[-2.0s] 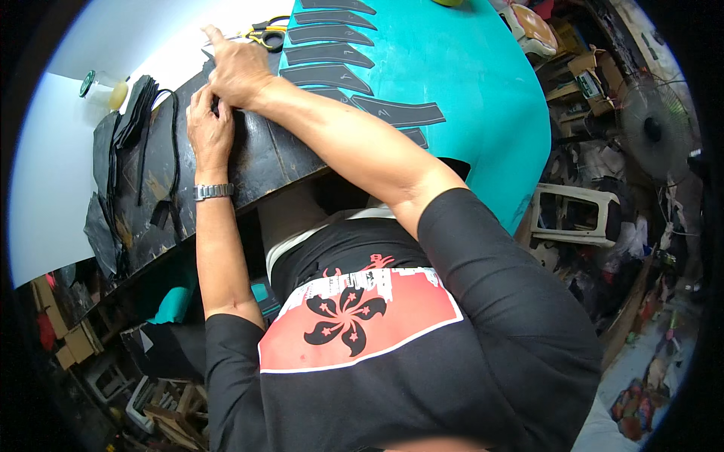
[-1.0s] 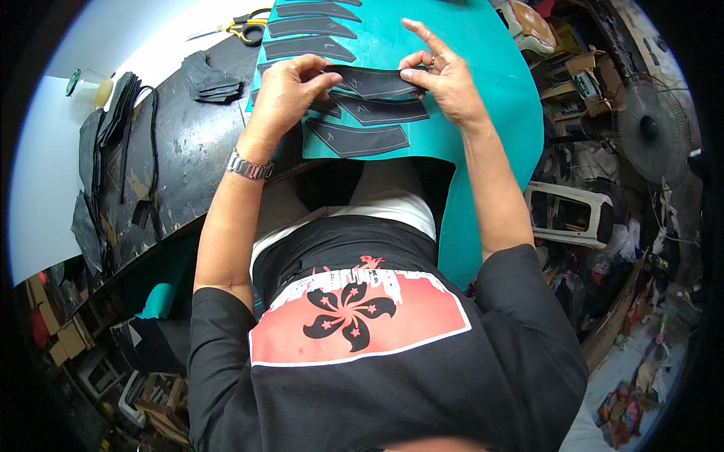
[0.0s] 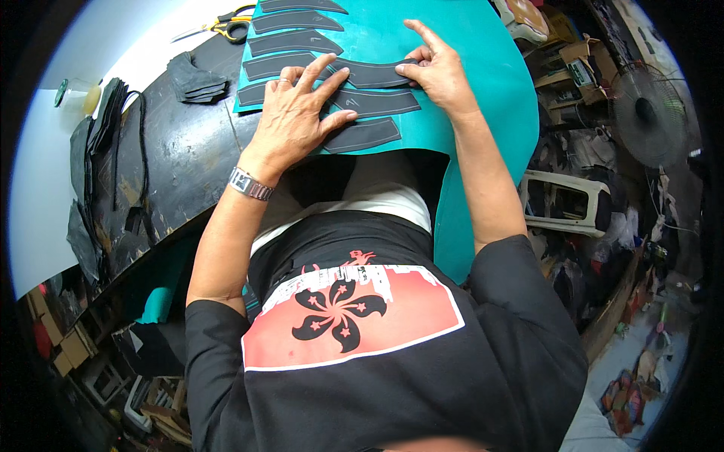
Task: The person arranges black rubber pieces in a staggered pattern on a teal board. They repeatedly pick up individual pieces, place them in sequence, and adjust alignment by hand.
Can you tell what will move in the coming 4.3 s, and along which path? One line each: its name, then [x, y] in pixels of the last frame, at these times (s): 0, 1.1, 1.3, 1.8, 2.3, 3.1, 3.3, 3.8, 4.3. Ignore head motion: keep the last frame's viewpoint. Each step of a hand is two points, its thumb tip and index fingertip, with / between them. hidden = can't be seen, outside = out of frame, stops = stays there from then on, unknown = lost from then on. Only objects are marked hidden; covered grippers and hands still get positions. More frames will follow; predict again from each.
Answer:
black rubber piece: [371, 75] [368, 74] [378, 99] stops
large teal sheet: [424, 102] [422, 44] [422, 45] [408, 47] stops
left hand: [351, 114]/[346, 71] [278, 65]/[254, 35] [277, 78]/[265, 55] [324, 104]/[317, 73] [287, 163]/[286, 149] [229, 207]/[228, 197] [219, 163]/[214, 131] [243, 117]/[221, 91] [219, 75]/[209, 53]
right hand: [396, 69]/[405, 23] [391, 101]/[411, 53] [392, 101]/[409, 52] [499, 67]/[455, 28] [360, 74]/[284, 74] [176, 100]/[164, 43] [184, 73]/[172, 38] [177, 74]/[152, 56] [247, 38]/outside

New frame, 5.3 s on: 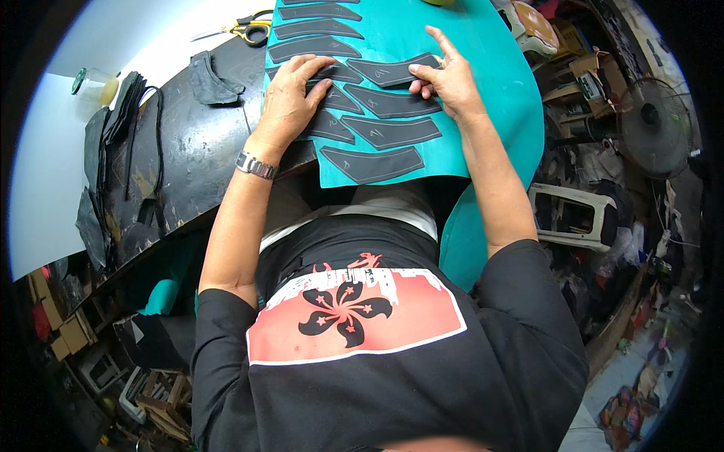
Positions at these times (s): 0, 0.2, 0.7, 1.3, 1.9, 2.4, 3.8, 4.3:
left hand: [330, 82]/[332, 58] [353, 95]/[353, 61] [359, 105]/[360, 69] [360, 105]/[359, 67] [389, 161]/[388, 114] [240, 119]/[232, 121] [347, 67]/[348, 37] [375, 88]/[370, 50]
right hand: [410, 69]/[427, 31] [408, 67]/[420, 29] [419, 72]/[430, 34] [392, 91]/[407, 39] [324, 75]/[310, 25] [210, 86]/[186, 65] [408, 41]/[417, 2] [407, 46]/[413, 7]

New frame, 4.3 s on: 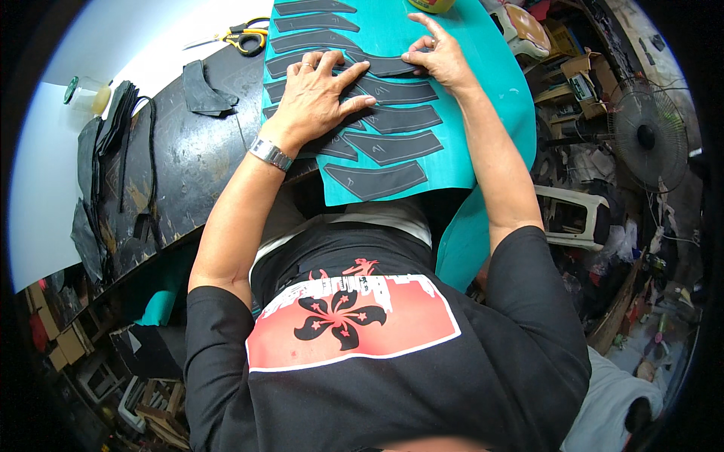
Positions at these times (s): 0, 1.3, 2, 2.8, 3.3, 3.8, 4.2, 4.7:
black rubber piece: [387, 66] [402, 64] [406, 134] stops
black rubber piece: hidden hidden hidden hidden hidden hidden [209, 50] [381, 93]
yellow plastic tub: [431, 5] [431, 5] outside [438, 23] [444, 34] stops
large teal sheet: [448, 113] [448, 113] [429, 41] [407, 96] [395, 93] stops
left hand: [369, 102]/[364, 63] [380, 110]/[379, 71] [305, 91]/[285, 54] [304, 166]/[298, 133] [227, 133]/[214, 112] [233, 131]/[218, 106] [218, 96]/[214, 85] [362, 98]/[363, 77]
right hand: [402, 58]/[407, 18] [373, 111]/[380, 62] outside [419, 5]/outside [193, 100]/[167, 64] [203, 91]/[185, 66] [219, 37]/outside [400, 79]/[396, 15]

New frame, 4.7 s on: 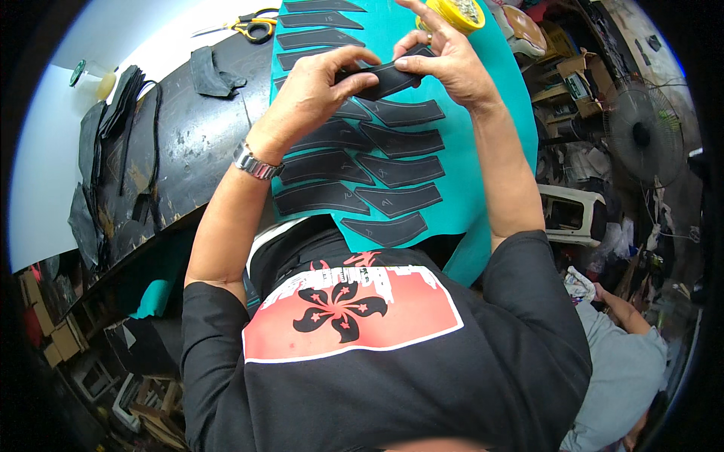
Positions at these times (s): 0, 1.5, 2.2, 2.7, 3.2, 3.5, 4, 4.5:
black rubber piece: [385, 78] [409, 51] [392, 87] [393, 88] [406, 67] [392, 85] [394, 85] [399, 88]
left hand: [366, 83]/[367, 64] [371, 140]/[365, 90] [372, 138]/[367, 88] [376, 139]/[369, 85] [375, 141]/[367, 88] [375, 140]/[363, 89] [382, 150]/[386, 95] [383, 154]/[386, 96]
right hand: [403, 64]/[400, 7] [435, 48]/[443, 22] [411, 78]/[411, 47] [412, 76]/[413, 47] [431, 64]/[438, 35] [411, 75]/[413, 47] [411, 75]/[412, 48] [424, 79]/[430, 49]

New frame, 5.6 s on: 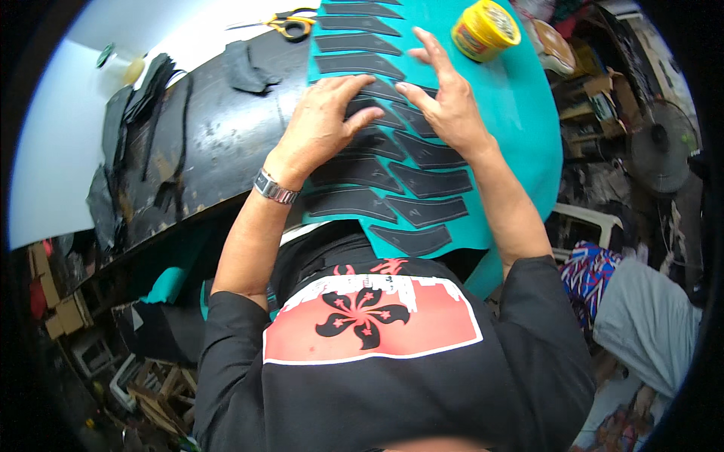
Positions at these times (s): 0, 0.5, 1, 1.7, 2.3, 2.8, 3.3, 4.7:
black rubber piece: hidden [214, 77] [288, 17] [429, 71] [433, 72] [435, 73] [434, 75] [413, 151]
large teal sheet: [498, 113] [498, 113] [498, 113] [498, 113] [498, 113] [498, 113] [498, 113] [499, 156]
left hand: [373, 113]/[363, 79] [228, 89]/[199, 68] [268, 77]/[260, 62] [388, 80]/[389, 58] [406, 96]/[408, 60] [412, 112]/[417, 79] [413, 113]/[415, 79] [351, 257]/[390, 231]
right hand: [399, 84]/[418, 31] [229, 86]/[210, 58] [288, 29]/outside [447, 68]/[460, 36] [447, 69]/[460, 40] [456, 72]/[465, 55] [466, 73]/[474, 52] [483, 129]/[505, 90]

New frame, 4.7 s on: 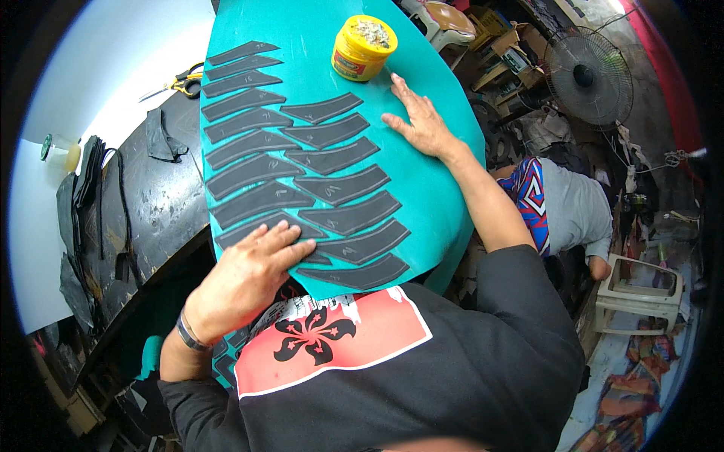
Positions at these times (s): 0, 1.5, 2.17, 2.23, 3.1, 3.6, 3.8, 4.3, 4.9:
black rubber piece: hidden hidden [163, 135] [165, 135] [145, 98] [296, 123] [308, 131] [315, 131] [320, 131]
large teal sheet: [385, 136] [307, 119] [282, 115] stops
left hand: [285, 273]/[310, 240] [232, 177]/[229, 162] [166, 155]/[148, 136] [168, 155]/[148, 137] [165, 146]/[161, 136] [290, 145]/[289, 136] [281, 136]/[280, 120] [264, 156]/[262, 129] [289, 183]/[284, 139]
right hand: [381, 119]/[395, 76] [360, 56]/[398, 6] [188, 136]/[164, 102] [169, 146]/[146, 115] [189, 60]/[187, 16] [295, 114]/[310, 30] [311, 120]/[293, 72] [322, 123]/[320, 77] [326, 119]/[325, 80]

